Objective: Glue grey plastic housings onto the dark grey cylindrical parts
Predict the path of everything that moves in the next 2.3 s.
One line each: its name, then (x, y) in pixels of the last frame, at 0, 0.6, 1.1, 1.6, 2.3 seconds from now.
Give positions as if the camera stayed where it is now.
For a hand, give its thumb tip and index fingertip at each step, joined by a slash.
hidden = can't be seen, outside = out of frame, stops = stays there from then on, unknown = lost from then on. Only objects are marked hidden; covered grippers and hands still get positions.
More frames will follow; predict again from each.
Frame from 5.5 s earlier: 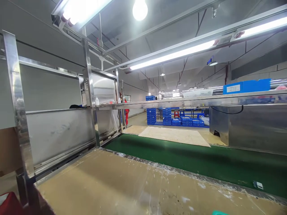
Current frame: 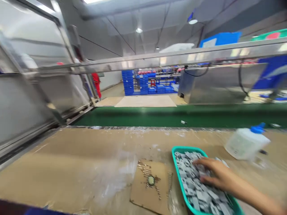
grey plastic housing: hidden (206, 163) (172, 166) (153, 179) (152, 181)
dark grey cylindrical part: hidden hidden (141, 208) (137, 208) (138, 199)
right hand: (203, 176)/(193, 165) (207, 166)/(202, 161) (174, 169)/(171, 163) (154, 180)/(151, 174) (150, 183)/(150, 176)

